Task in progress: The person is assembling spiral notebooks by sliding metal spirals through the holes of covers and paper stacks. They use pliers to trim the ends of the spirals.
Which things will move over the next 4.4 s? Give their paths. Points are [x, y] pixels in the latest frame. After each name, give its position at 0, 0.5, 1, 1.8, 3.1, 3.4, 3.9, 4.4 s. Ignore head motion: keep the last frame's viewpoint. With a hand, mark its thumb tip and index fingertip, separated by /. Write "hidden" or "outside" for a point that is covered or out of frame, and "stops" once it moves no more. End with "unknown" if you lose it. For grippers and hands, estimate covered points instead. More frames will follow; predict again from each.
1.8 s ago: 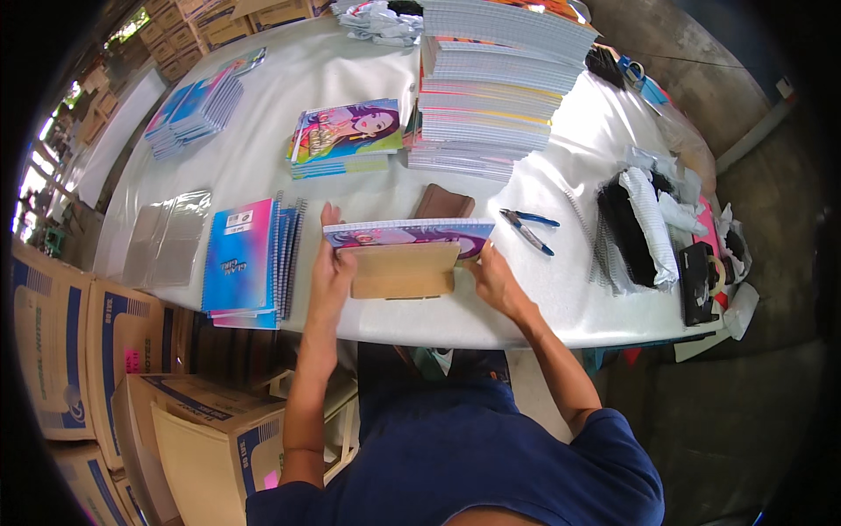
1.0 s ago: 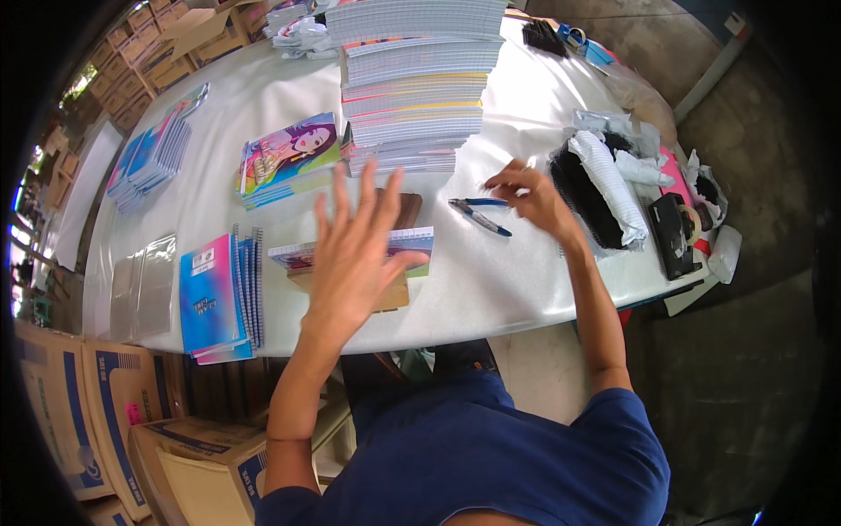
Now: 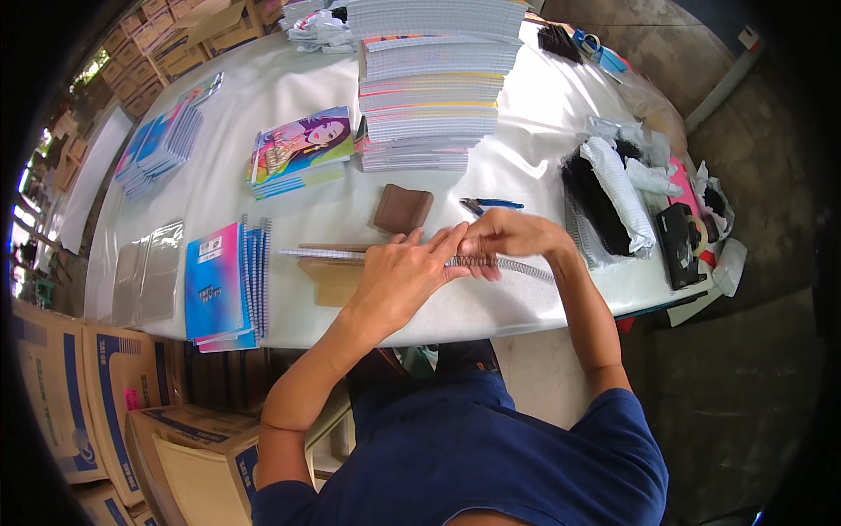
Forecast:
colorful Glam Girl notebook: [364, 256] [364, 253] [364, 252] [373, 252] [372, 253] [374, 249] [376, 246] [350, 227]
black metal spiral coil: [502, 264] [499, 250] [468, 242] [460, 247] [421, 238] [375, 236] [373, 233] [344, 203]
brown leather pad: [402, 209] [462, 213] [461, 224] [425, 230] [386, 208] [364, 222] [346, 207] [407, 193]
left hand: [460, 275]/[456, 223] [432, 258]/[414, 176] [432, 259]/[411, 173] [405, 262]/[384, 176] [341, 245]/[285, 174] [329, 245]/[277, 195] [320, 242]/[275, 199] [263, 199]/[282, 181]
right hand: [461, 247]/[463, 253] [464, 213]/[444, 208] [492, 220]/[450, 215] [443, 234]/[423, 226] [385, 200]/[379, 214] [366, 209]/[367, 214] [347, 197]/[343, 208] [420, 233]/[410, 207]

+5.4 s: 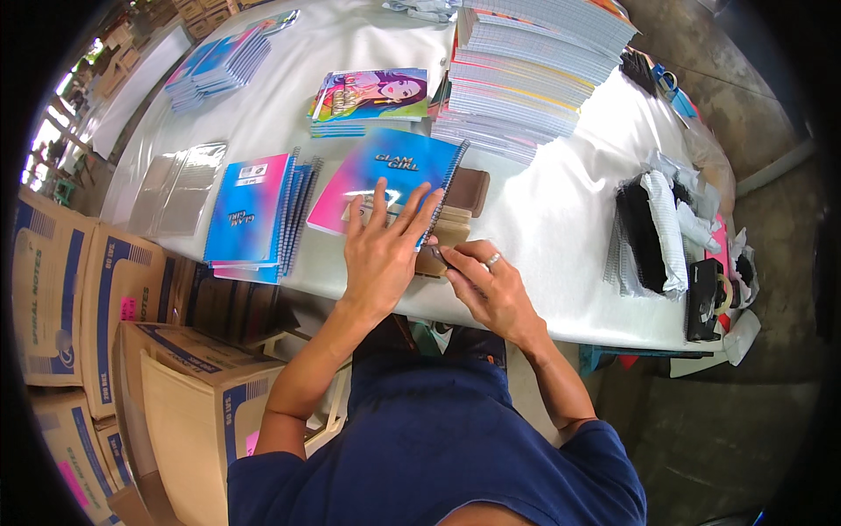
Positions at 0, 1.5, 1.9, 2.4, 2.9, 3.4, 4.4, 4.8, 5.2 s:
colorful Glam Girl notebook: [388, 187] [251, 216] stops
colorful Glam Girl notebook: [371, 95] [370, 122] [426, 149] [418, 209] [423, 206] [423, 206] [409, 209] stops
black metal spiral coil: [444, 191] [287, 220] stops
black metal spiral coil: hidden hidden hidden hidden [610, 242] [605, 209] [532, 240] [538, 236] [525, 223]
brown leather pad: [467, 191] [467, 191] [467, 191] [467, 191] [467, 191] [467, 191] [467, 191] [526, 187] [493, 198]
blue-handled pliers: [447, 260] [556, 217] stops
folded cardboard stand: [431, 243] [431, 243] [431, 243] [410, 243] stops
left hand: [414, 234]/[436, 189] [366, 160]/[374, 127] [339, 146]/[345, 127] [373, 217]/[353, 159] [318, 201]/[289, 162] [388, 184]/[354, 119] [507, 248]/[523, 186] [481, 225]/[488, 140] [472, 228]/[480, 137]
right hand: [446, 278]/[443, 255] [417, 126]/[411, 127] [496, 177]/[496, 167] [451, 253]/[477, 208] [611, 207]/[619, 208] [596, 190]/[593, 184] [496, 199]/[492, 196] [522, 196]/[496, 183] [513, 206]/[487, 197]

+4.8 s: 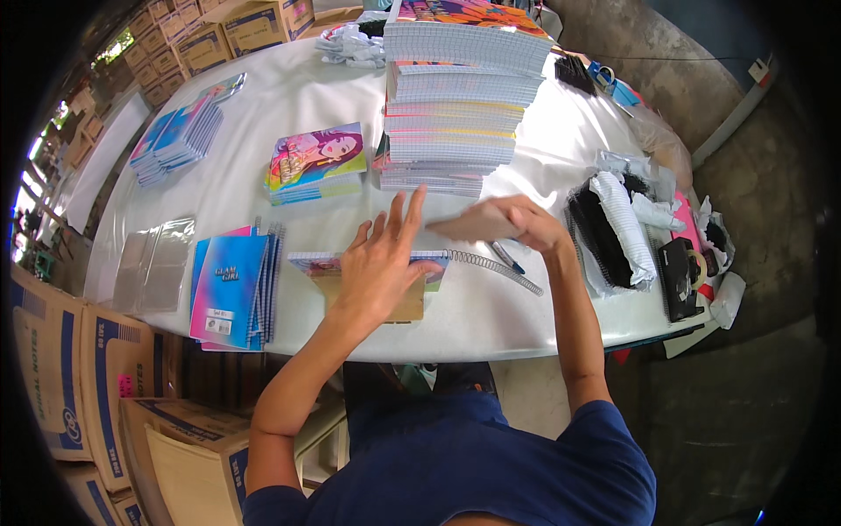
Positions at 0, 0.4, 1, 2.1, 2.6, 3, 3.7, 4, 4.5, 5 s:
colorful Glam Girl notebook: [371, 264] [369, 263] [375, 262] [378, 258] [377, 257] [380, 255] [379, 256] [319, 223] [373, 247] [368, 240]
black metal spiral coil: [494, 266] [481, 257] [474, 257] [435, 245] [402, 247] [387, 244] [374, 246] [309, 189] [419, 266] [416, 253]
brown leather pad: [473, 224] [444, 240] [451, 228] [398, 217] [371, 222] [356, 216] [372, 218] [440, 233] [446, 238] [446, 238]
blue-handled pliers: [505, 255] [505, 255] [505, 255] [505, 255] [505, 255] [505, 255] [505, 255] [505, 255] [503, 239] [464, 293]
left hand: [438, 267]/[428, 188] [431, 271]/[420, 187] [406, 267]/[399, 188] [362, 262]/[337, 184] [338, 257]/[286, 199] [328, 255]/[283, 208] [317, 254]/[326, 221] [237, 207]/[257, 176] [408, 314]/[400, 265] [407, 289]/[398, 248]
right hand: [471, 233]/[447, 224] [464, 244]/[441, 238] [461, 229]/[431, 233] [422, 193]/[393, 212] [378, 216]/[365, 226] [367, 210]/[355, 223] [373, 233]/[367, 218] [443, 258]/[444, 221] [494, 254]/[498, 226] [459, 296]/[463, 272]

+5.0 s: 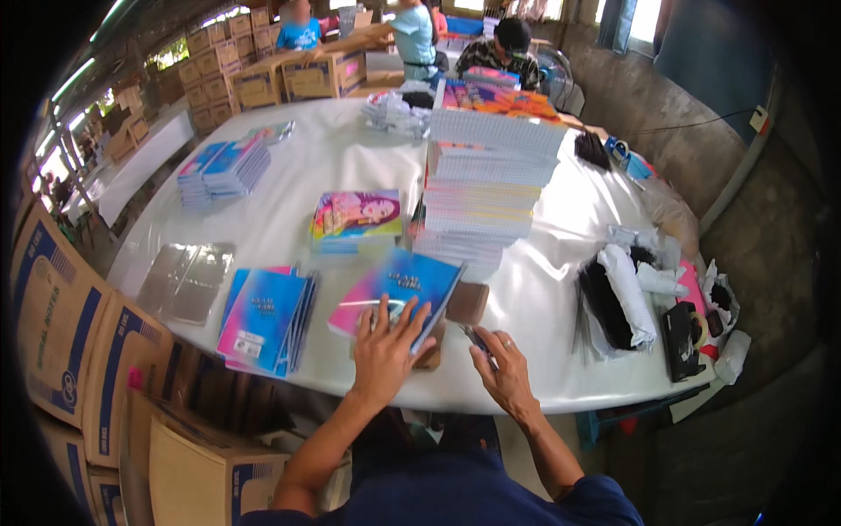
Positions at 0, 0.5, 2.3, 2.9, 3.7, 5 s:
colorful Glam Girl notebook: [397, 296] [391, 297] [264, 297] [263, 298] [261, 300] [264, 331]
black metal spiral coil: [439, 310] [435, 300] [282, 310] [280, 311] [273, 301] [234, 320]
blue-handled pliers: [478, 342] [444, 349] [504, 309] stops
left hand: [428, 340]/[424, 304] [424, 325]/[421, 287] [263, 338]/[260, 318] [255, 342]/[256, 318] [241, 329]/[239, 303] [235, 294]/[225, 289]
right hand: [472, 351]/[478, 330] [440, 355]/[445, 330] [692, 259]/[687, 253] [669, 307]/[679, 288] [357, 181]/[357, 167] [296, 314]/[315, 323]

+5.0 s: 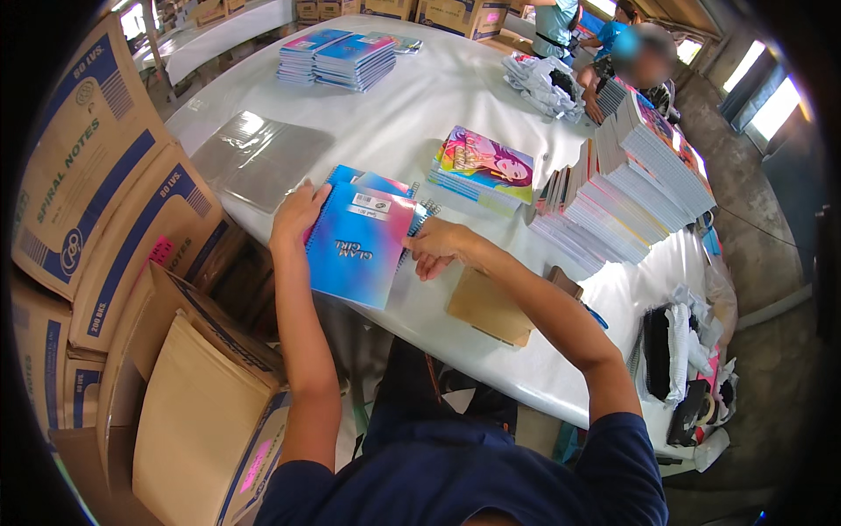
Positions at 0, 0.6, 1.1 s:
colorful Glam Girl notebook: [357, 245] [351, 234] [342, 226]
colorful Glam Girl notebook: [485, 163] [485, 163] [466, 188]
left hand: [326, 189]/[312, 179] [352, 191]/[339, 165] [428, 177]/[443, 184]
right hand: [398, 239]/[410, 255] [436, 199]/[453, 200] [499, 206]/[493, 192]

